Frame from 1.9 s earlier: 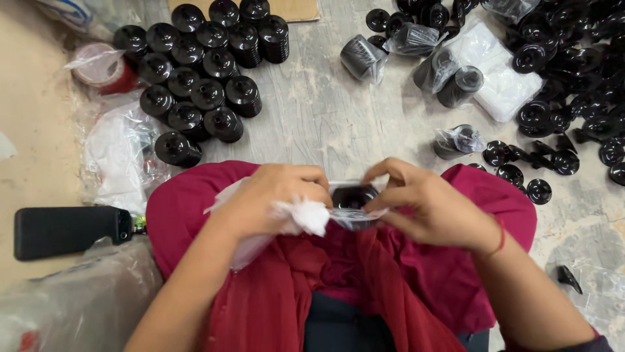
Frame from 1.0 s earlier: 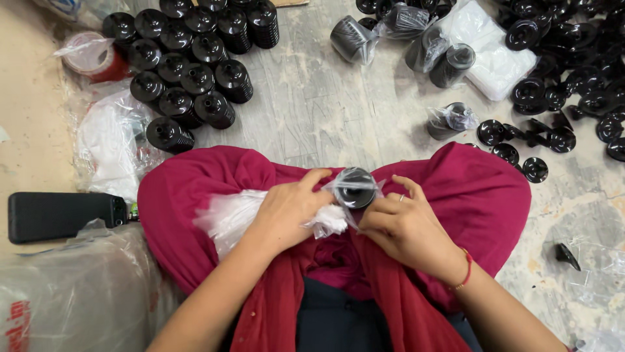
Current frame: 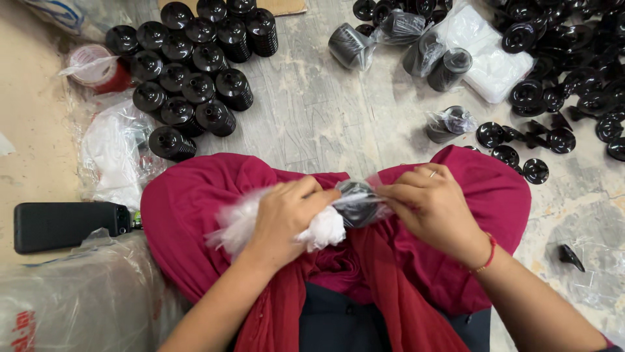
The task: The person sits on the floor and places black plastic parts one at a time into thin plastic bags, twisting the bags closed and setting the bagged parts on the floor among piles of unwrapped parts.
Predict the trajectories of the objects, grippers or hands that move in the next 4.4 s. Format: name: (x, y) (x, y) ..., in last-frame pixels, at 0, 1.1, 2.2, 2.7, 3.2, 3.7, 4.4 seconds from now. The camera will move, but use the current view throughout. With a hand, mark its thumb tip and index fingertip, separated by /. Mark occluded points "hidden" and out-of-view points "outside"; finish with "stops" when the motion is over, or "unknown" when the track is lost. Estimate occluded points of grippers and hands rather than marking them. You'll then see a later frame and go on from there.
stack of black plastic discs in a clear bag: (356, 203) (352, 234) (344, 233) (352, 249) (350, 251) (349, 257) (343, 260)
bundle of thin white plastic bags: (269, 223) (295, 232) (292, 245) (291, 256) (291, 258) (291, 260) (297, 251)
left hand: (327, 216)/(335, 196) (335, 206)/(342, 214) (343, 216)/(349, 206) (347, 234)/(350, 225) (348, 237)/(353, 229) (348, 241)/(351, 234) (340, 237)/(343, 230)
right hand: (393, 203)/(382, 193) (361, 190)/(365, 186) (358, 223)/(355, 218) (356, 228)/(346, 222) (368, 231)/(357, 222) (367, 237)/(356, 228) (367, 246)/(355, 235)

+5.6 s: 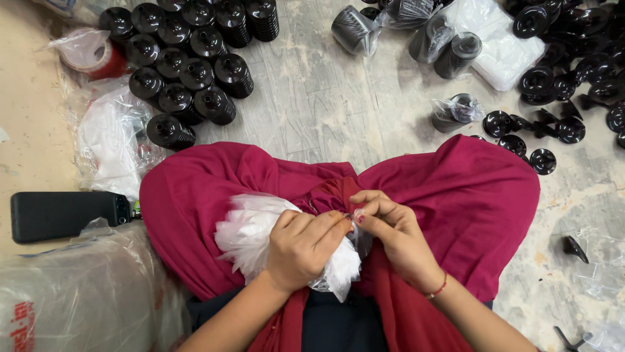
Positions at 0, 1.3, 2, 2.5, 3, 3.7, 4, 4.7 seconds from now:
stack of black plastic discs in a clear bag: (355, 238) (337, 234) (332, 239) (330, 238) (324, 225) (316, 229) stops
bundle of thin white plastic bags: (278, 242) (271, 256) (268, 257) (267, 256) (227, 229) (256, 259) stops
left hand: (340, 231)/(346, 221) (333, 237)/(340, 222) (319, 234)/(329, 224) (322, 230)/(324, 200) (301, 245)/(301, 238) (309, 230)/(317, 222) (311, 236)/(314, 222) (311, 228)/(311, 219)
right hand: (362, 219)/(360, 222) (342, 234)/(338, 229) (343, 226)/(332, 214) (339, 229)/(337, 220) (336, 211)/(341, 212) (333, 231)/(334, 226) (325, 233)/(324, 227) (329, 220)/(328, 213)

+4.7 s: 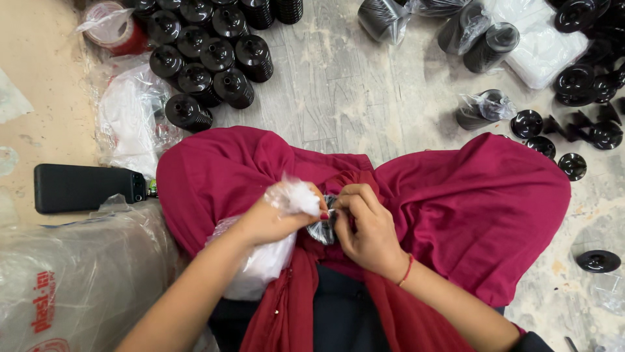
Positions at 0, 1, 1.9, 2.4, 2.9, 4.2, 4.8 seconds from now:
stack of black plastic discs in a clear bag: (324, 222) (320, 215) (404, 97) (433, 43) stops
bundle of thin white plastic bags: (264, 244) (261, 242) (284, 210) (329, 187) (348, 186) (325, 193) (344, 209)
left hand: (322, 218)/(323, 209) (315, 226)/(318, 222) (332, 180)/(323, 168) (295, 132)/(300, 117) (334, 143)/(335, 132) (318, 147)/(321, 105) (347, 166)/(341, 156)
right hand: (341, 212)/(341, 204) (335, 220)/(323, 208) (416, 100)/(438, 82) (347, 207)/(334, 208) (302, 99)/(294, 60) (349, 141)/(349, 116) (354, 144)/(349, 149)

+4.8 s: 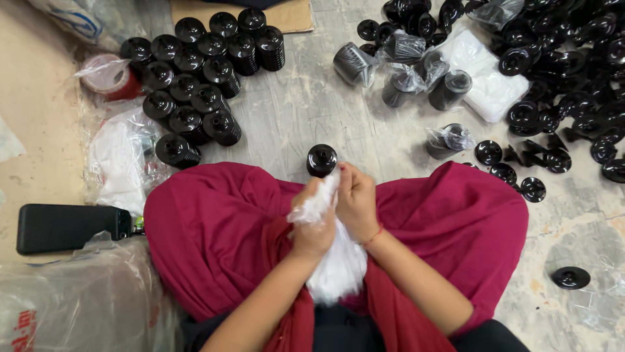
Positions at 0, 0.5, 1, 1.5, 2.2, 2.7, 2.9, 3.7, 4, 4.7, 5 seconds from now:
stack of black plastic discs: (321, 160) (321, 160) (321, 160) (321, 160) (321, 160) (321, 160) (321, 160) (321, 160) (321, 160) (312, 209) (333, 189)
bundle of thin white plastic bags: (330, 240) (325, 226) (289, 209) (326, 223) (317, 232) (292, 242) (285, 250) (307, 239) (306, 233) (277, 229) (240, 217)
thin clear plastic bag: hidden hidden hidden hidden hidden (302, 195) (297, 202) (333, 211) (331, 205) (315, 211) (333, 205)
left hand: (331, 198)/(325, 187) (323, 181)/(326, 186) (266, 154)/(256, 138) (296, 164)/(308, 169) (314, 189)/(308, 174) (286, 182)/(286, 170) (279, 178)/(294, 186) (308, 178)/(301, 182) (306, 172)/(301, 174) (306, 178)/(308, 185) (296, 231)/(308, 217)
right hand: (336, 176)/(332, 181) (335, 189)/(347, 179) (327, 279)/(314, 262) (360, 154)/(355, 157) (343, 171)/(339, 169) (325, 178)/(321, 180) (317, 175)/(308, 186) (339, 172)/(346, 175) (338, 170)/(340, 174) (341, 179)/(333, 190) (359, 234)/(352, 227)

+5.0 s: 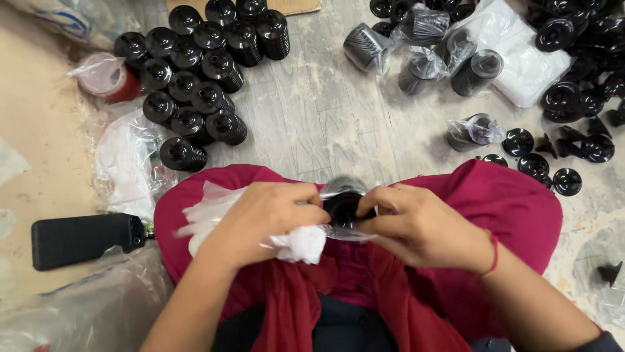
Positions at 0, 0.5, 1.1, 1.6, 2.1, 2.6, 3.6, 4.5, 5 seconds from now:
stack of black plastic discs: (345, 202) (360, 219) (353, 211) (364, 252) (379, 267) (378, 270) (378, 273) (386, 330) (354, 228)
bundle of thin white plastic bags: (249, 225) (273, 249) (276, 257) (271, 283) (285, 293) (280, 291) (278, 296) (284, 300) (289, 276)
thin clear plastic bag: (346, 209) (362, 218) (359, 210) (368, 245) (383, 262) (383, 258) (382, 265) (388, 311) (356, 220)
left hand: (308, 237)/(319, 223) (334, 253)/(354, 229) (336, 253)/(358, 218) (347, 269)/(361, 244) (363, 277)/(382, 257) (358, 273)/(379, 255) (356, 293)/(357, 272) (327, 295)/(345, 280) (356, 257)/(362, 242)
right hand: (374, 239)/(366, 231) (386, 239)/(385, 232) (381, 200)/(377, 197) (366, 215)/(362, 212) (368, 230)/(365, 225) (403, 269)/(403, 252) (401, 268)/(396, 246) (420, 290)/(404, 285) (371, 211)/(371, 206)

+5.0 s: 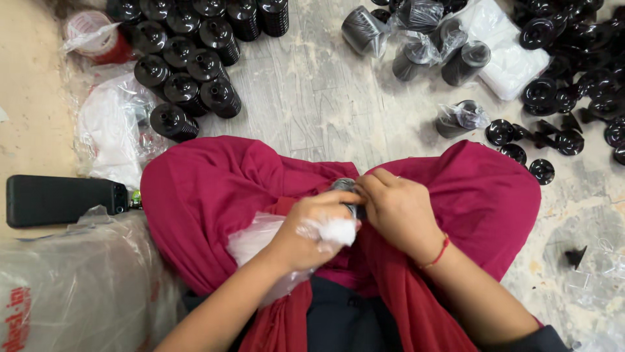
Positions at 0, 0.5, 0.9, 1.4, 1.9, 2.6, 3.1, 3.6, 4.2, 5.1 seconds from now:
stack of black plastic discs: (347, 198) (354, 234) (356, 230) (355, 238) (354, 256) (354, 248) (357, 238) (360, 238) (351, 234) (356, 255)
bundle of thin white plastic bags: (278, 249) (304, 258) (290, 265) (294, 271) (292, 275) (299, 269) (274, 259) (279, 251) stops
thin clear plastic bag: (347, 198) (354, 229) (356, 228) (355, 238) (354, 255) (352, 248) (355, 237) (357, 237) (349, 232) (354, 252)
left hand: (345, 232)/(352, 217) (345, 224)/(353, 213) (345, 235)/(356, 223) (344, 241)/(353, 231) (340, 244)/(345, 237) (332, 245)/(335, 231) (337, 253)/(341, 240) (339, 239)/(339, 241) (330, 231)/(333, 230) (333, 244)/(336, 253)
right hand: (361, 190)/(362, 185) (368, 228)/(367, 222) (360, 230)/(351, 229) (355, 234)/(357, 204) (359, 235)/(344, 225) (340, 256)/(339, 218) (353, 246)/(347, 234) (355, 244)/(343, 233) (350, 243)/(352, 240) (357, 238)/(345, 232)

